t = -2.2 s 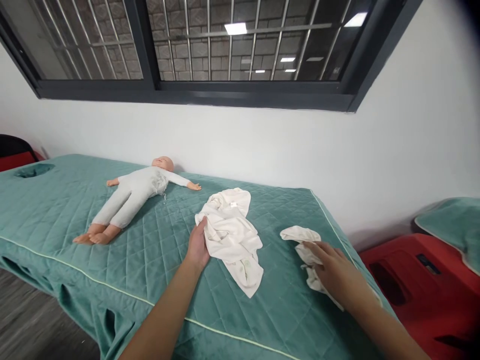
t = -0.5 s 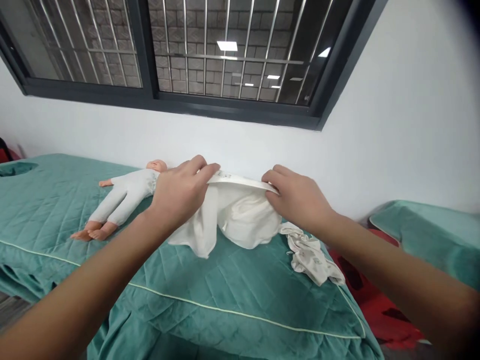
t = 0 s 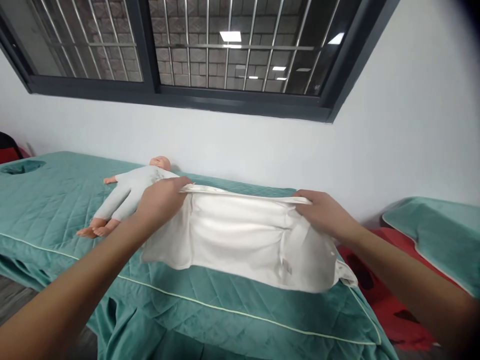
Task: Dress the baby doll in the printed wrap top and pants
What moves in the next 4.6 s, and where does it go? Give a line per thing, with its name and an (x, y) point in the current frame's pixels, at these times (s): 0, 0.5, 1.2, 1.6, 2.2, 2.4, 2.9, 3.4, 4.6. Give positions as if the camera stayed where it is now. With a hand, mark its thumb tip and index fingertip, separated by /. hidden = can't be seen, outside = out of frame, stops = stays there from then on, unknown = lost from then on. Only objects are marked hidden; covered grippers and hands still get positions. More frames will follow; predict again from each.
white printed wrap top: (240, 236) (230, 241) (231, 230) (232, 221) (231, 221) (231, 222) (231, 221) (231, 219) (232, 215)
left hand: (186, 188)/(190, 188) (223, 227)/(226, 226) (219, 209)/(216, 197) (222, 201)/(216, 194) (222, 200)/(217, 195) (223, 201)/(217, 195) (223, 199)/(218, 195) (222, 199)/(217, 194) (223, 195)/(218, 191)
right hand: (297, 205)/(288, 204) (239, 234)/(237, 225) (249, 218)/(252, 205) (242, 205)/(248, 195) (238, 205)/(248, 198) (238, 205)/(248, 199) (238, 205)/(246, 200) (239, 203)/(246, 196) (243, 201)/(249, 195)

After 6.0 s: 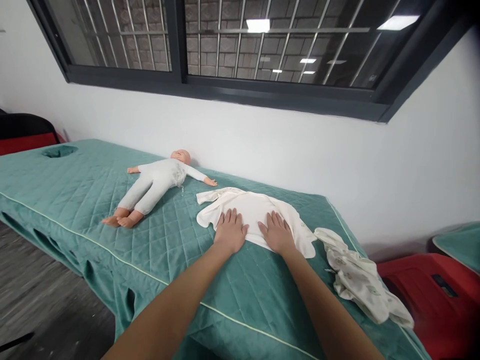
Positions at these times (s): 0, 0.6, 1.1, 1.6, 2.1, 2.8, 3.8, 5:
white printed wrap top: (253, 215) (253, 216) (248, 207) (256, 215) (259, 217) (263, 216) (263, 217) (269, 216)
left hand: (246, 224)/(240, 215) (247, 229)/(242, 237) (206, 205)/(206, 203) (203, 193)/(207, 189) (198, 185)/(201, 180) (199, 181)/(199, 177) (218, 202)/(210, 211) (242, 230)/(239, 231)
right hand: (260, 223)/(268, 214) (264, 241)/(266, 249) (245, 219)/(243, 215) (228, 198)/(226, 190) (230, 198)/(225, 194) (242, 192)/(242, 192) (227, 194)/(229, 190) (247, 198)/(244, 192)

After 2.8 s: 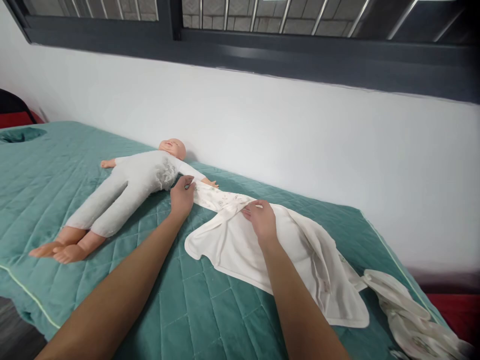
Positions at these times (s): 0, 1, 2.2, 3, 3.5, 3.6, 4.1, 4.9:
white printed wrap top: (281, 242) (282, 245) (291, 245) (285, 241) (285, 237) (285, 237) (282, 238) (271, 250)
left hand: (193, 184)/(193, 178) (216, 219)/(205, 232) (252, 272)/(247, 270) (208, 237)/(208, 226) (217, 239)/(218, 224) (219, 240)/(219, 224) (213, 236)/(217, 220) (220, 239)/(221, 228)
right hand: (251, 204)/(251, 204) (230, 206)/(232, 198) (257, 211)/(254, 202) (244, 208)/(241, 204) (240, 221)/(229, 214) (238, 220)/(232, 204) (229, 213)/(239, 196) (331, 257)/(337, 262)

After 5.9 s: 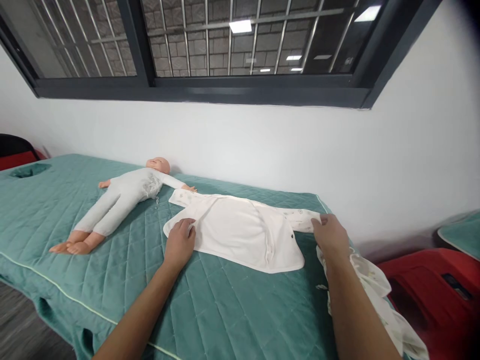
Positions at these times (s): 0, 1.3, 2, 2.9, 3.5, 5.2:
white printed wrap top: (236, 230) (225, 228) (233, 230) (231, 225) (229, 223) (274, 243)
left hand: (192, 227)/(196, 222) (203, 236)/(213, 228) (230, 207)/(225, 197) (225, 214)/(222, 205) (223, 231)/(222, 218) (109, 161)/(130, 175)
right hand: (313, 220)/(317, 219) (240, 216)/(255, 209) (238, 217)/(241, 207) (228, 224)/(233, 213) (222, 245)/(228, 228) unknown

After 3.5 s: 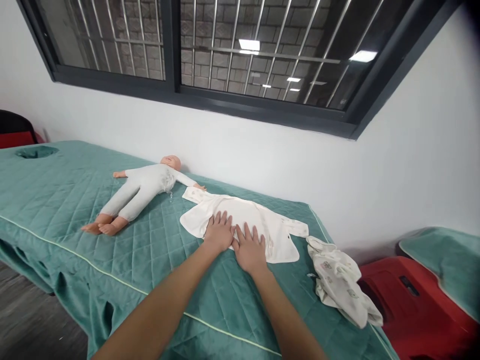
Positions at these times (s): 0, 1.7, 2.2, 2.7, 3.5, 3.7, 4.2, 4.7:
white printed wrap top: (240, 220) (278, 239) (278, 239) (278, 239) (219, 228) (218, 228) (222, 225) (219, 223)
baby doll: hidden (160, 160) (250, 210) (249, 216) (249, 209) (251, 207) (258, 207) (260, 209)
left hand: (234, 226)/(231, 216) (147, 155)/(158, 169) (240, 210)/(240, 208) (231, 203)/(231, 205) (215, 204)/(215, 203) (214, 202)/(214, 203) (208, 198)/(210, 199) (205, 194)/(206, 195)

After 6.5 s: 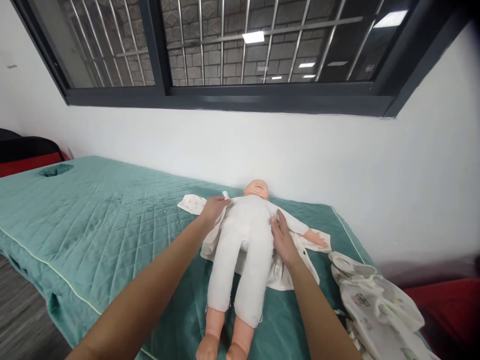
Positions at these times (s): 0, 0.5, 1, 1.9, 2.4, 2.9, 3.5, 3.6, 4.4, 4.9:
white printed wrap top: (213, 236) (216, 216) (230, 218) (227, 232) (223, 228) (221, 230) (225, 221) stops
baby doll: (249, 223) (247, 230) (246, 227) (244, 227) (242, 224) (241, 224) (239, 224) stops
left hand: (233, 199)/(232, 205) (252, 206)/(252, 205) (229, 247)/(228, 229) (243, 194)/(236, 199) (243, 189)/(241, 191) (249, 192)/(250, 192) (199, 246)/(216, 234) (198, 243)/(212, 233) (181, 219)/(182, 206) (174, 204)/(177, 195)
right hand: (273, 216)/(278, 210) (263, 217)/(269, 207) (266, 217)/(270, 206) (262, 219)/(266, 207) (263, 217)/(266, 206) (261, 218)/(263, 206) (259, 220)/(263, 206) stops

